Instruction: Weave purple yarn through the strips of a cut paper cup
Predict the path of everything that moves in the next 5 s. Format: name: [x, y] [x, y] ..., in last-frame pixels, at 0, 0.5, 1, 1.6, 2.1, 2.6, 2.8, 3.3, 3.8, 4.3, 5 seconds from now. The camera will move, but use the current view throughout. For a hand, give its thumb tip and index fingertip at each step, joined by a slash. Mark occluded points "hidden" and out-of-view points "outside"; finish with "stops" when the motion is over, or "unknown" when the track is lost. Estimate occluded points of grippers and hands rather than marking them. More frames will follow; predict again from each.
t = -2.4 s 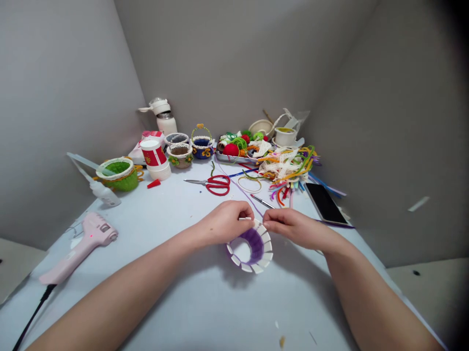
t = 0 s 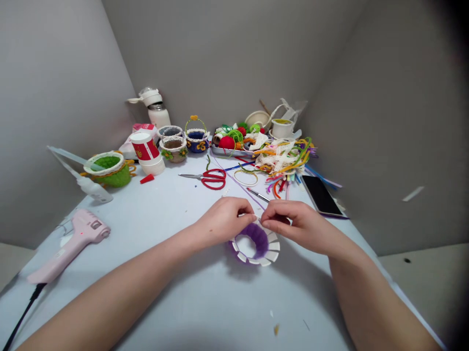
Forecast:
left hand: [254, 217]/[253, 221] [254, 216]/[252, 222] [249, 215]/[245, 218] [252, 216]/[252, 219] [250, 212]/[248, 217] [251, 212]/[246, 219] [249, 212]/[244, 219] [248, 213]/[244, 218] [246, 214]/[240, 216] [249, 212]/[250, 213] [247, 211]/[246, 212]
right hand: [265, 223]/[266, 228] [273, 222]/[272, 227] [266, 226]/[266, 234] [260, 221]/[259, 227] [262, 213]/[261, 218] [266, 215]/[266, 221] [267, 219]/[267, 224] [260, 213]/[258, 216] [256, 220]/[253, 224] [263, 218]/[261, 221] [271, 221]/[272, 225]

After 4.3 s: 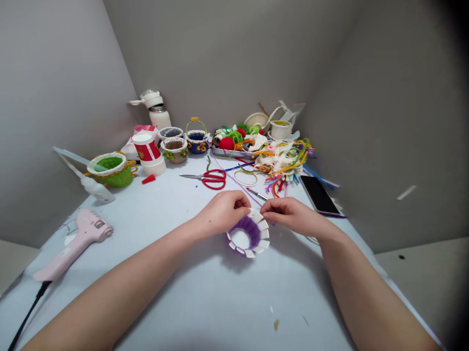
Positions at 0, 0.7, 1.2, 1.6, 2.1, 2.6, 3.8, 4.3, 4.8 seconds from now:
left hand: [249, 211]/[249, 212] [246, 210]/[246, 211] [257, 216]/[256, 213] [247, 214]/[256, 213] [255, 213]/[252, 219] stops
right hand: [262, 216]/[261, 220] [270, 219]/[270, 224] [261, 221]/[262, 226] [264, 218]/[261, 221] [268, 214]/[266, 218] [274, 217]/[272, 222] [259, 217]/[255, 221] [269, 214]/[268, 219] [272, 217]/[272, 223]

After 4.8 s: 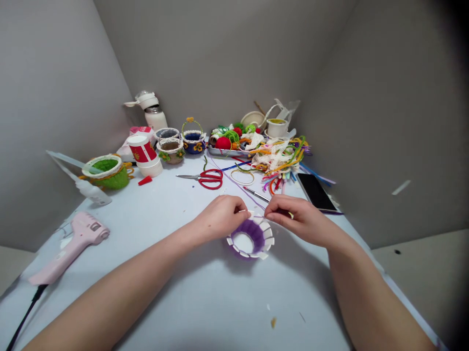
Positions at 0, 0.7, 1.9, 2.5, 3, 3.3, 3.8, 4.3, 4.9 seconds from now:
right hand: [268, 216]/[268, 221] [260, 222]/[259, 227] [274, 220]/[275, 226] [265, 223]/[262, 229] [271, 218]/[270, 221] [275, 216]/[276, 221] [271, 222]/[275, 229] [271, 225]/[271, 231] [278, 227]/[278, 233]

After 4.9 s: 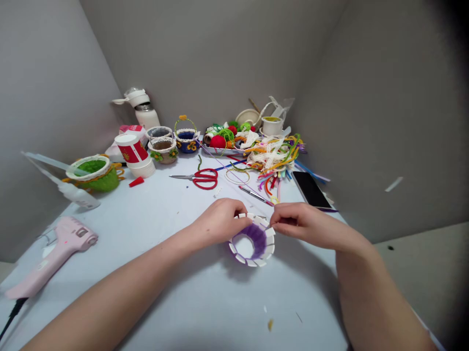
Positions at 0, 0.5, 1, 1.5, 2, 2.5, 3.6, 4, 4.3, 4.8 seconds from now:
cut paper cup woven with purple yarn: [251, 242] [252, 238] [252, 242] [255, 240] [257, 239] [259, 242] [250, 232] [256, 236] [264, 237] [263, 239]
purple yarn strand: [243, 197] [240, 192] [240, 193] [240, 189] [241, 187] [239, 189] [240, 186] [232, 180] [242, 192] [235, 192]
left hand: [249, 219]/[244, 224] [246, 216]/[243, 220] [254, 218]/[253, 221] [254, 219]/[253, 216] [256, 214]/[253, 220] [256, 217]/[253, 222] [253, 209]/[248, 212] [258, 208]/[256, 203] [270, 248]/[263, 213] [273, 256]/[263, 214]
right hand: [274, 227]/[274, 233] [261, 220]/[259, 227] [264, 220]/[262, 227] [265, 221]/[263, 226] [269, 212]/[267, 217] [265, 217]/[265, 222] [262, 217]/[260, 226] [259, 219]/[258, 227] [261, 220]/[261, 228] [266, 213]/[270, 230]

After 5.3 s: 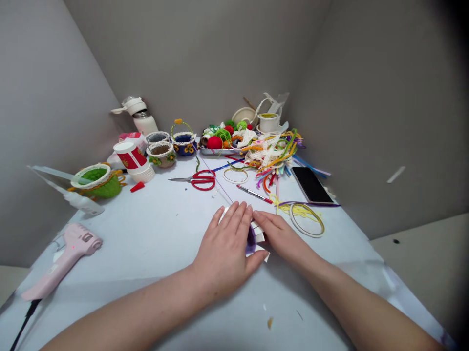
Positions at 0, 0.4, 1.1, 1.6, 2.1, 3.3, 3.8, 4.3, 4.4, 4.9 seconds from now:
cut paper cup woven with purple yarn: [254, 237] [254, 236] [252, 237] [238, 242] [226, 244] [237, 242] [219, 240] [241, 238] [241, 238] [249, 235]
left hand: [266, 252]/[255, 211] [267, 251]/[255, 213] [268, 255]/[254, 209] [213, 238]/[215, 205] [236, 262]/[237, 231] [242, 259]/[237, 222] [233, 255]/[235, 225] [223, 262]/[222, 214] [209, 231]/[207, 197] [265, 256]/[249, 204]
right hand: [252, 212]/[246, 226] [252, 212]/[248, 226] [258, 229]/[258, 231] [252, 220]/[228, 196] [211, 275]/[209, 214] [220, 218]/[214, 193] [196, 258]/[200, 215] [265, 204]/[254, 165] [268, 209]/[252, 181] [245, 249]/[236, 207]

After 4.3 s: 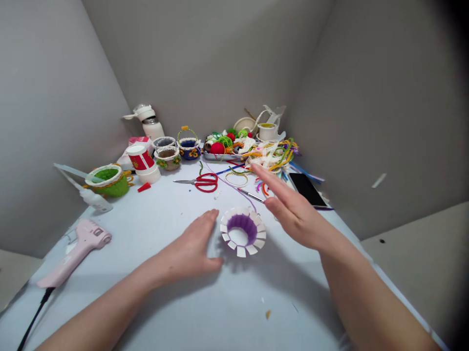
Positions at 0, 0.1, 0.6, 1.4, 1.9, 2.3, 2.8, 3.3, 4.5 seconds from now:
left hand: [225, 255]/[225, 212] [215, 224]/[212, 195] [264, 249]/[250, 203] [264, 251]/[244, 207] [263, 249]/[245, 208] [258, 233]/[238, 187] [251, 204]/[244, 213] [248, 208]/[243, 215] [250, 208]/[249, 211]
right hand: [264, 198]/[254, 167] [267, 204]/[253, 180] [246, 242]/[238, 205] [245, 242]/[237, 209] [244, 239]/[237, 213] [272, 204]/[258, 189] [255, 213]/[250, 216] [258, 215]/[256, 223] [260, 218]/[251, 222]

